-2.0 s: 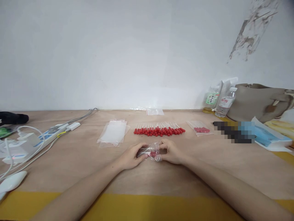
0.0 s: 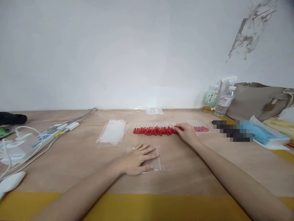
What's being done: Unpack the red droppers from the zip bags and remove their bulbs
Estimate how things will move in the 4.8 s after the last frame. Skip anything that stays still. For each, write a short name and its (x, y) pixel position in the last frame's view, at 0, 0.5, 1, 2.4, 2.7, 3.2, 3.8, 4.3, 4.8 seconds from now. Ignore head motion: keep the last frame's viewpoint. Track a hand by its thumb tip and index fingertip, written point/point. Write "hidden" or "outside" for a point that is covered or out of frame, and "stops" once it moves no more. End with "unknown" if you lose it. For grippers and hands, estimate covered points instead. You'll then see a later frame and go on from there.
clear zip bag: (149, 160) (144, 160) (139, 145) (110, 133) stops
clear zip bag: (200, 127) (194, 127) (200, 127) (144, 166) (142, 166) (142, 165) (147, 167) (152, 156) (151, 153)
left hand: (153, 168)/(159, 155) (141, 148)/(140, 145) (132, 139)/(130, 138) (151, 152)/(159, 150) (151, 152)/(155, 153) (151, 153)/(153, 156) (148, 151)/(153, 153) (151, 165)/(152, 145) (150, 164)/(151, 144)
right hand: (175, 127)/(174, 127) (196, 122)/(197, 123) (199, 126)/(205, 127) (154, 155)/(157, 145) (153, 155)/(155, 145) (154, 156)/(157, 145) (160, 153)/(161, 147) (160, 157)/(156, 154) (158, 157)/(154, 150)

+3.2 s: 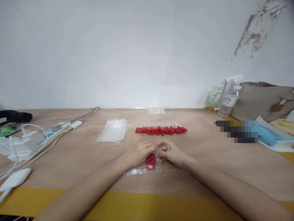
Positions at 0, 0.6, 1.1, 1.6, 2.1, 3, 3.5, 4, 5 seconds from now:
clear zip bag: (144, 165) (149, 166) (155, 155) (154, 153) (153, 153) (154, 149) (154, 149) (154, 151) (155, 153)
bunch of red droppers: hidden hidden hidden hidden (157, 150) (178, 125) (179, 127) (183, 129) (183, 129)
bunch of red droppers: hidden hidden hidden hidden (152, 154) (152, 150) (153, 150) (153, 152) (164, 144)
left hand: (153, 153)/(155, 155) (150, 150)/(156, 153) (153, 165)/(154, 144) (152, 163)/(153, 144) (152, 160)/(153, 144) (152, 158)/(152, 144) (152, 158)/(152, 145) (151, 154)/(153, 144) (151, 161)/(155, 145)
right hand: (156, 155)/(159, 145) (162, 153)/(163, 146) (162, 157)/(158, 154) (160, 157)/(156, 150) (157, 156)/(154, 152) (177, 126)/(174, 123) (182, 128)/(176, 121) (163, 147)/(161, 147) (167, 145)/(165, 141)

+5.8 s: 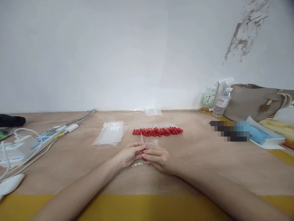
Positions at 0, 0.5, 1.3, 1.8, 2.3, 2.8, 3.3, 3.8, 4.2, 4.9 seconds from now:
clear zip bag: (145, 152) (145, 151) (145, 152) (145, 150) (112, 132) (109, 136) (104, 137) stops
bunch of red droppers: (144, 151) (135, 127) (137, 130) (133, 131) (133, 131) (133, 131) hidden hidden hidden hidden
red dropper bulb: hidden hidden hidden hidden hidden (131, 132) (132, 132) (132, 132) (143, 144) hidden
glass dropper tube: hidden hidden hidden hidden hidden (134, 126) (136, 127) (137, 127) (150, 145) (151, 143)
left hand: (146, 145)/(147, 146) (138, 122)/(138, 124) (142, 134)/(143, 134) (143, 157)/(142, 151) (107, 133)/(105, 128) (122, 135)/(119, 129) (134, 130)/(128, 132) (133, 133)/(133, 134) (142, 145)/(141, 145) (151, 143)/(150, 143)
right hand: (150, 162)/(142, 157) (159, 160)/(156, 157) (159, 161)/(156, 157) (155, 158)/(154, 150) (156, 157)/(154, 150) (156, 157)/(153, 150) (156, 157)/(154, 150) (157, 152)/(156, 138) (153, 145)/(152, 136) (153, 143)/(151, 143)

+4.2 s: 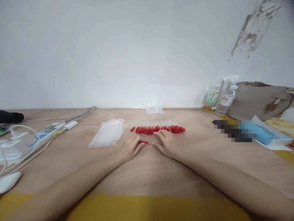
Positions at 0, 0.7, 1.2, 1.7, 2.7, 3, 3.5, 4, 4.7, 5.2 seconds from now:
red dropper bulb: (144, 142) hidden hidden hidden (128, 134) (126, 137) stops
red dropper bulb: (132, 130) (132, 130) (132, 130) (132, 130) (132, 130) (132, 130) (132, 130) (133, 129) (144, 144) hidden
glass dropper tube: (136, 124) (136, 124) (136, 124) (136, 124) (136, 124) (136, 124) (136, 124) (137, 124) (152, 144) (152, 147)
left hand: (143, 144)/(142, 144) (152, 142)/(152, 142) (151, 144)/(148, 146) (149, 144)/(147, 148) (131, 135)/(131, 131) (131, 136)/(128, 136) (129, 129)/(127, 130) (134, 126)/(130, 129) (144, 145)/(143, 144) (150, 148)/(152, 145)
right hand: (154, 144)/(153, 135) (154, 142)/(152, 142) (155, 144)/(155, 146) (155, 145)/(154, 145) (156, 141)/(153, 140) (152, 142)/(149, 143) (146, 154)/(147, 147) (152, 151)/(152, 142) (155, 147)/(153, 142) (154, 149)/(152, 147)

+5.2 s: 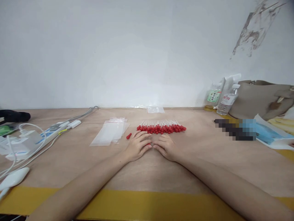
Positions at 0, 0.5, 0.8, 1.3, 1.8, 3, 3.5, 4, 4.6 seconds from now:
glass dropper tube: (153, 144) (153, 147) (158, 136) (154, 136) (152, 140) (152, 143) stops
red dropper bulb: hidden hidden hidden hidden (138, 130) (142, 138) (147, 144) (150, 147) hidden
glass dropper tube: hidden hidden hidden hidden hidden (152, 133) (155, 144) (154, 147) (154, 149)
left hand: (151, 146)/(153, 143) (150, 147)/(149, 148) (136, 137)/(136, 141) (130, 130)/(129, 127) (129, 131)/(129, 133) (141, 137)/(141, 138) (147, 145)/(145, 144) (152, 147)/(152, 145) (151, 149)/(150, 150)
right hand: (154, 146)/(153, 145) (157, 148)/(155, 148) (165, 140)/(160, 135) (159, 140)/(156, 141) (152, 149)/(151, 140) (160, 143)/(160, 129) (156, 146)/(153, 142) (155, 147)/(154, 148) (156, 150)/(154, 150)

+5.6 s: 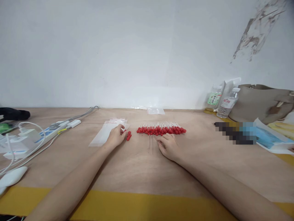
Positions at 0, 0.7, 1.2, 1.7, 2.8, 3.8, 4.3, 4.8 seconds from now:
red dropper bulb: (123, 130) (126, 136) hidden hidden (125, 137) (125, 137) hidden hidden
glass dropper tube: (156, 138) (153, 143) stops
red dropper bulb: hidden (139, 131) (138, 130) (139, 125) hidden hidden hidden (123, 131)
glass dropper tube: hidden hidden (141, 125) (145, 118) (154, 146) (154, 150) (157, 137) (157, 142)
left hand: (128, 131)/(125, 129) (126, 127)/(125, 133) (142, 130)/(139, 131) (138, 128)/(137, 129) (152, 147)/(153, 147) (151, 150)/(149, 153) (130, 129)/(132, 130) (126, 129)/(125, 125)
right hand: (160, 142)/(157, 142) (153, 152)/(152, 139) (159, 151)/(157, 138) (160, 147)/(159, 132) (154, 149)/(153, 147) (161, 152)/(154, 151) (165, 140)/(159, 136) (159, 143)/(158, 143)

